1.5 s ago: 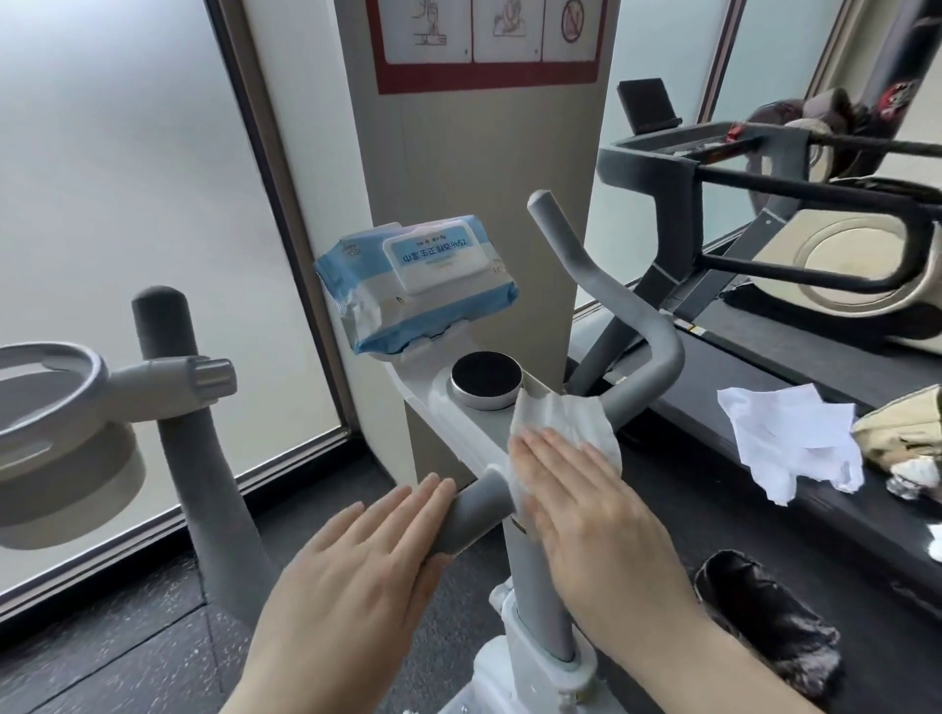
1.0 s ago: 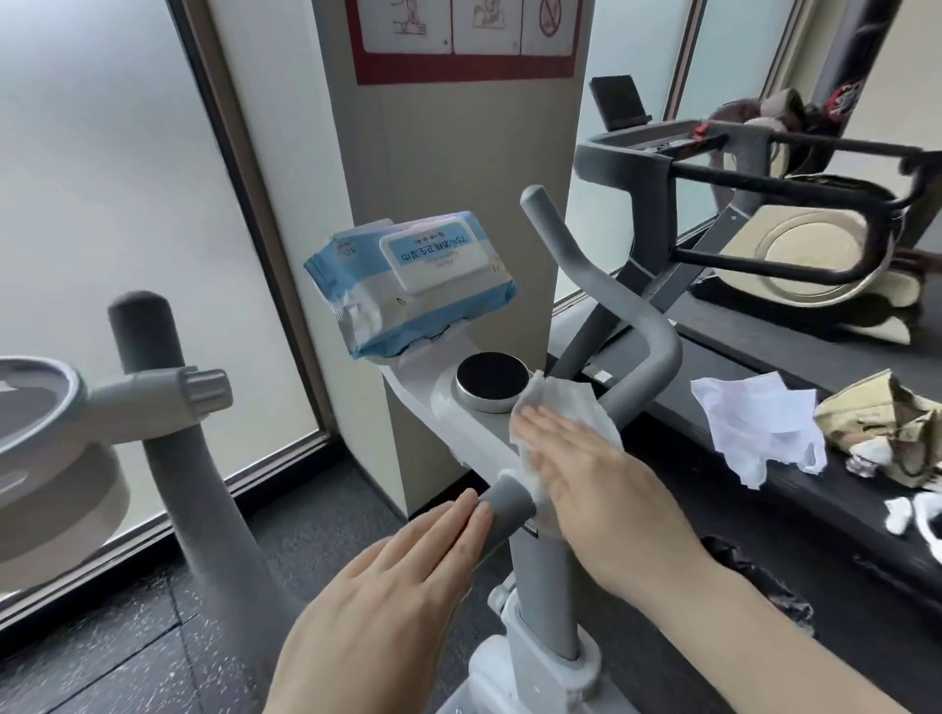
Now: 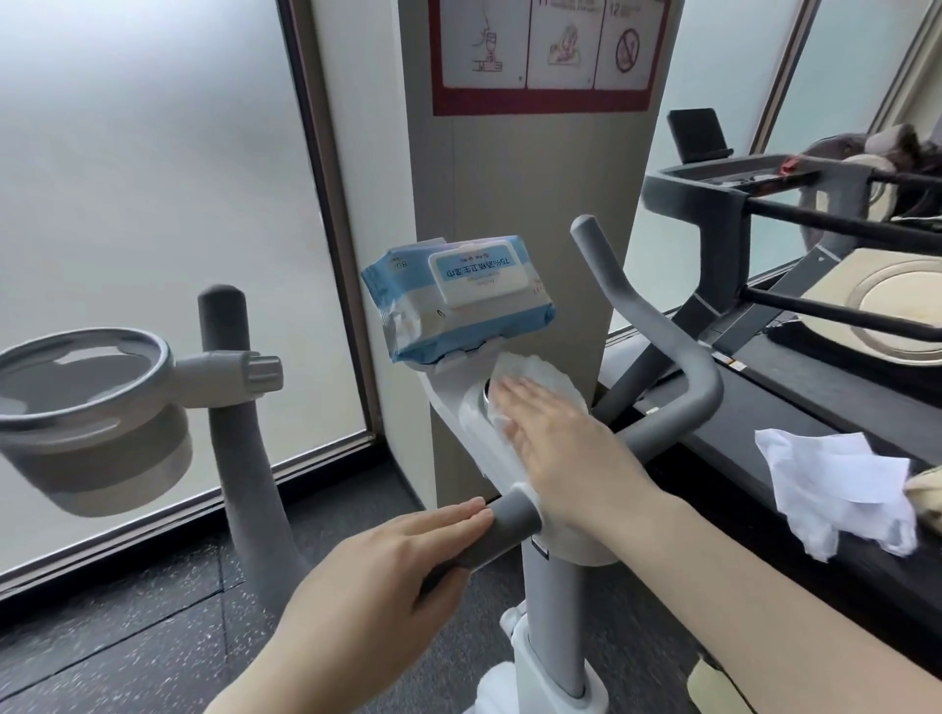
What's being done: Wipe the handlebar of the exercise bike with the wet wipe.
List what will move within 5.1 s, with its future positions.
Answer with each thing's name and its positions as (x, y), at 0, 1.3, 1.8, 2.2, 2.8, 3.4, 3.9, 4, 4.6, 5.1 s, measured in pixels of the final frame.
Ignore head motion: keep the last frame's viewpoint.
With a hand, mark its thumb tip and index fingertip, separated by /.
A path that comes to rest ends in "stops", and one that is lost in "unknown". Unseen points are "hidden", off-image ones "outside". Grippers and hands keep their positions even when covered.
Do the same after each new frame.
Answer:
white wet wipe: (536, 383) (550, 404) (593, 454) (616, 436) (684, 396) (634, 423) (677, 394) (677, 396) (679, 353) (657, 331)
left hand: (471, 581)/(510, 505) (470, 575)/(511, 508) (517, 507)/(527, 494) (604, 514)/(584, 414) (640, 483)/(623, 417) (634, 484)/(618, 426) (631, 484)/(618, 426) (636, 486)/(622, 421) (652, 474)/(643, 413) (633, 476)/(626, 440)
right hand: (506, 411)/(489, 368) (530, 435)/(511, 394) (566, 523)/(545, 477) (632, 473)/(603, 435) (677, 416)/(652, 385) (646, 413)/(631, 446) (671, 421)/(642, 411) (674, 426)/(648, 397) (683, 369)/(699, 329) (665, 344)/(671, 294)

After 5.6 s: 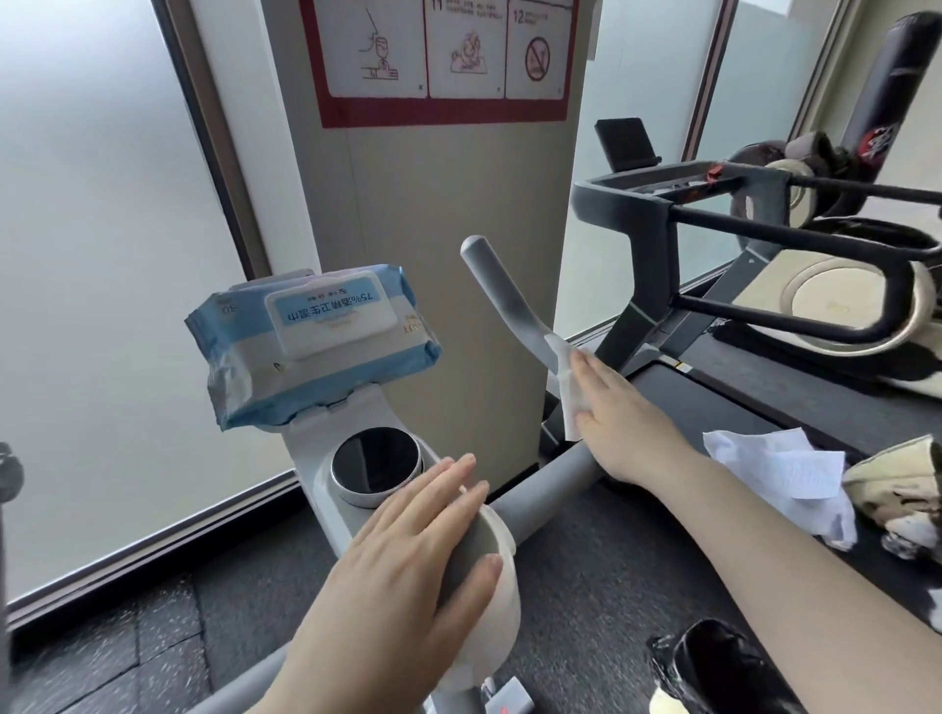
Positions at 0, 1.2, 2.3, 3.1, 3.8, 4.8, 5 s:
white wet wipe: (570, 389) (531, 344) (459, 252) (480, 257) (496, 314) (553, 449) (560, 454)
left hand: (497, 556)/(497, 488) (387, 479)/(325, 406) (401, 525)/(318, 398) (381, 526)/(317, 395) (417, 511)/(428, 452) (440, 547)/(458, 478) (440, 547)/(459, 489)
right hand: (580, 399)/(574, 342) (540, 350)/(544, 303) (462, 246)/(470, 241) (490, 229)/(482, 251) (521, 343)/(498, 325) (552, 427)/(560, 466) (534, 481)/(509, 489)

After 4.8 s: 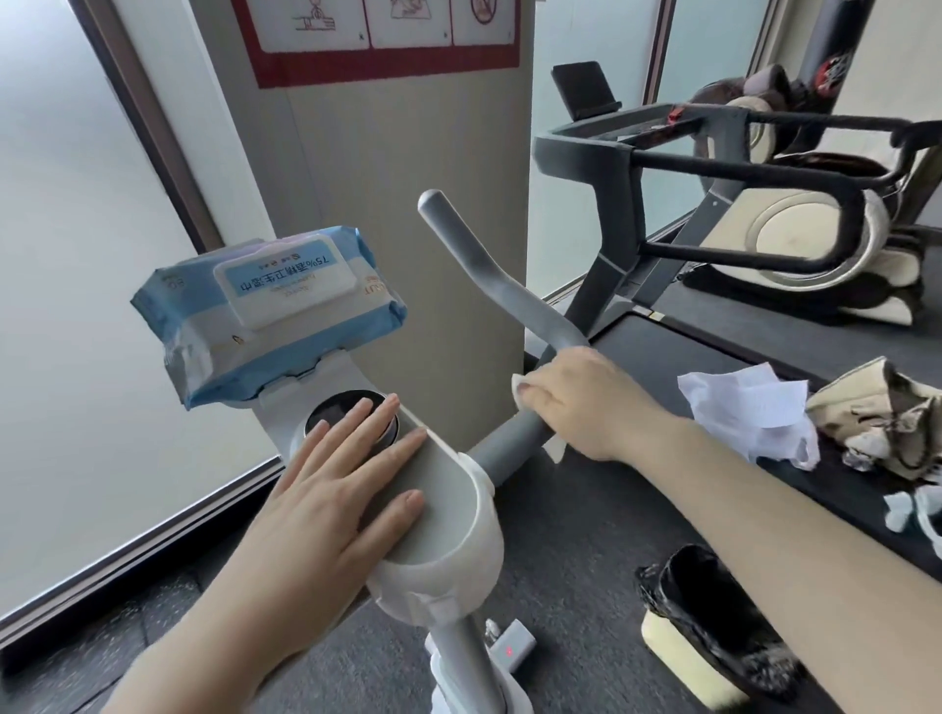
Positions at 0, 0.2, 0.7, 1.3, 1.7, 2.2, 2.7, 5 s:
white wet wipe: (525, 395) (531, 397) (575, 414) (517, 409) (580, 441) (527, 385) (544, 341) (559, 346)
left hand: (419, 492)/(433, 429) (420, 493)/(435, 439) (425, 502)/(448, 441) (425, 503)/(446, 440) (424, 502)/(451, 453) (426, 507)/(449, 452) (430, 491)/(444, 453) (402, 504)/(414, 442)
right hand: (522, 373)/(534, 410) (508, 425)/(486, 436) (556, 433)/(567, 389) (579, 425)/(523, 399) (620, 415)/(581, 390) (533, 396)/(510, 377) (554, 354)/(544, 319) (568, 358)/(565, 319)

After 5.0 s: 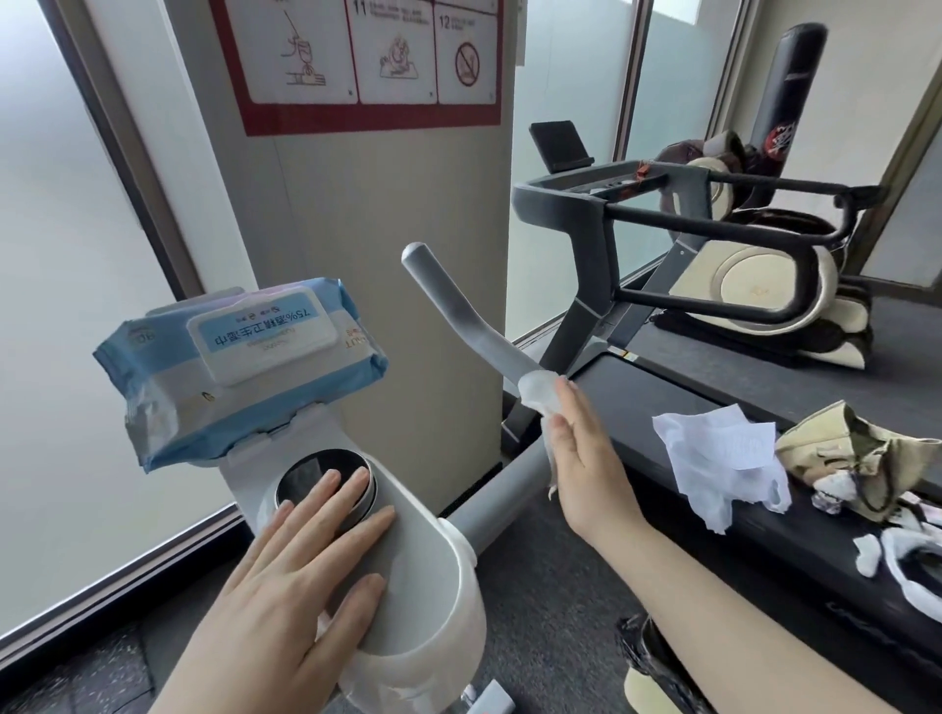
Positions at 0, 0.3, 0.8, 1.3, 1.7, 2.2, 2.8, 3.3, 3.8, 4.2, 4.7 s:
white wet wipe: (542, 400) (501, 361) (480, 341) (462, 324) (440, 310) (423, 269) (541, 383) (464, 515) (447, 514) (463, 521) (455, 526)
left hand: (378, 576)/(393, 504) (379, 568)/(391, 508) (374, 581)/(389, 516) (375, 588)/(400, 509) (367, 480)/(367, 393) (374, 481)/(376, 412) (358, 493)/(372, 416) (382, 554)/(376, 445) (379, 561)/(375, 458) (380, 558)/(391, 463) (379, 557)/(397, 473)
right hand: (550, 414)/(547, 374) (519, 361)/(518, 324) unknown

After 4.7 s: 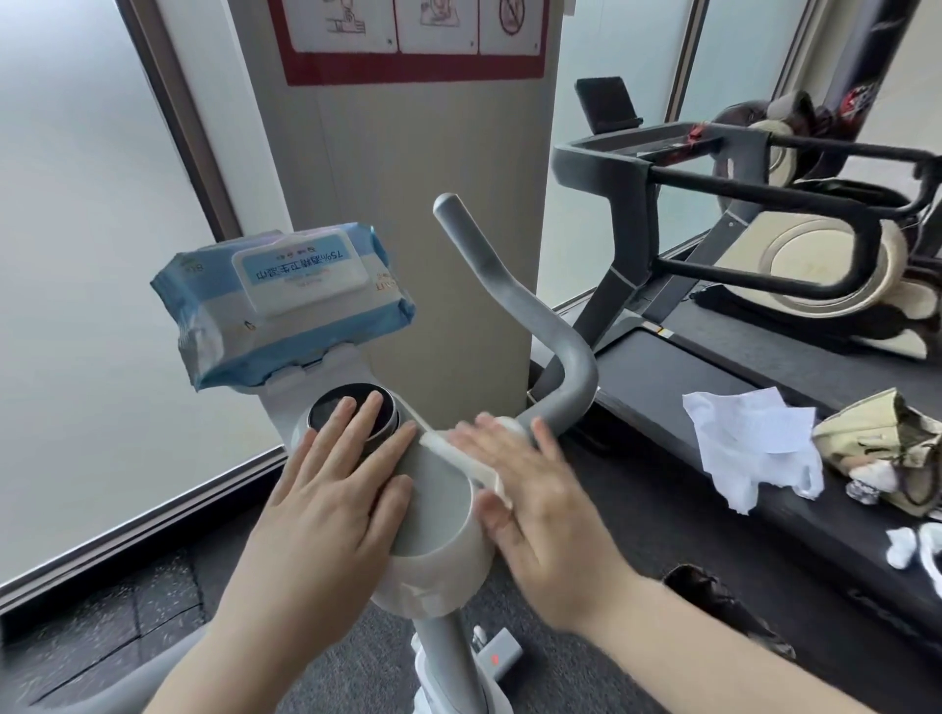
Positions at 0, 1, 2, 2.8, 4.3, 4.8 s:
white wet wipe: (469, 456) (572, 330) (543, 340) (505, 297) (577, 351) (513, 394)
left hand: (398, 472)/(418, 404) (405, 475)/(418, 425) (382, 411)/(398, 351) (379, 424)/(391, 347) (381, 442)/(390, 353) (338, 515)/(324, 412)
right hand: (479, 477)/(455, 429) (584, 320)/(566, 317) (540, 297)/(534, 351) (504, 296)/(516, 251) (585, 361)/(563, 327) (530, 429)/(502, 385)

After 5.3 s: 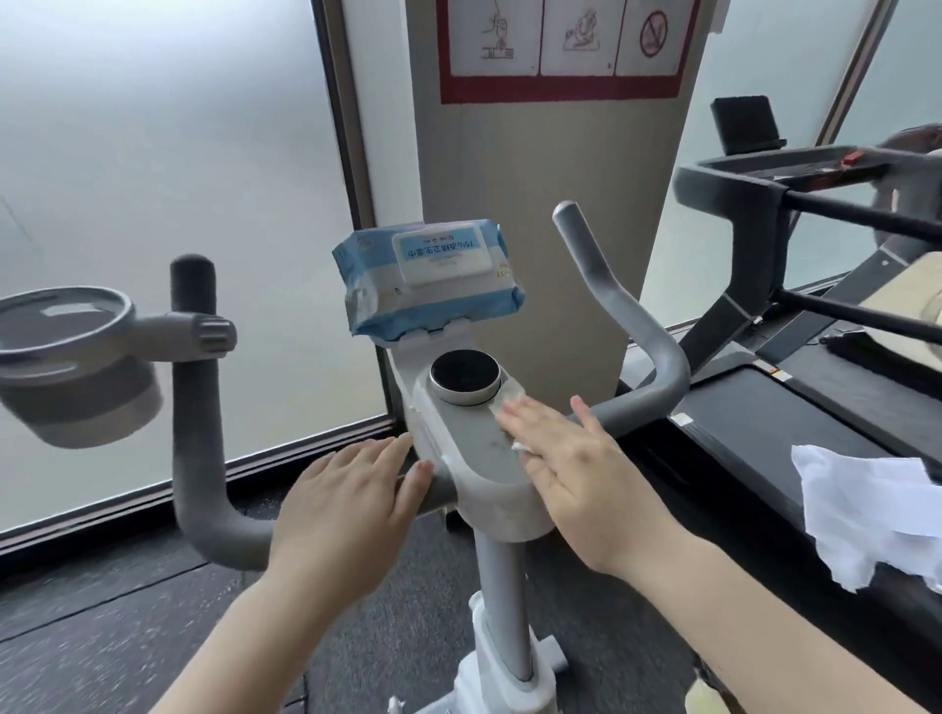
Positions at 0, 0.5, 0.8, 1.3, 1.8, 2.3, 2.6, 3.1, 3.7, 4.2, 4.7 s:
white wet wipe: (514, 411) (490, 440) (479, 418) (464, 411) (502, 379) (498, 371) (496, 369) (401, 361) (427, 360) (435, 349) (412, 429)
left hand: (428, 453)/(422, 415) (423, 469)/(425, 460) (431, 478)/(445, 449) (425, 483)/(427, 472) (415, 473)/(420, 476) (414, 475)/(414, 487) (415, 472)/(413, 491) (415, 475)/(413, 490) (415, 478)/(384, 510) (417, 476)/(408, 496) (402, 487)/(405, 490)
right hand: (533, 447)/(491, 401) (490, 497)/(501, 461) (497, 463)/(486, 415) (474, 437)/(485, 382) (472, 397)/(518, 356) (499, 390)/(498, 367) (505, 392)/(495, 359) (401, 388)/(410, 352) (408, 400)/(417, 365) (422, 384)/(416, 351) (424, 470)/(411, 433)

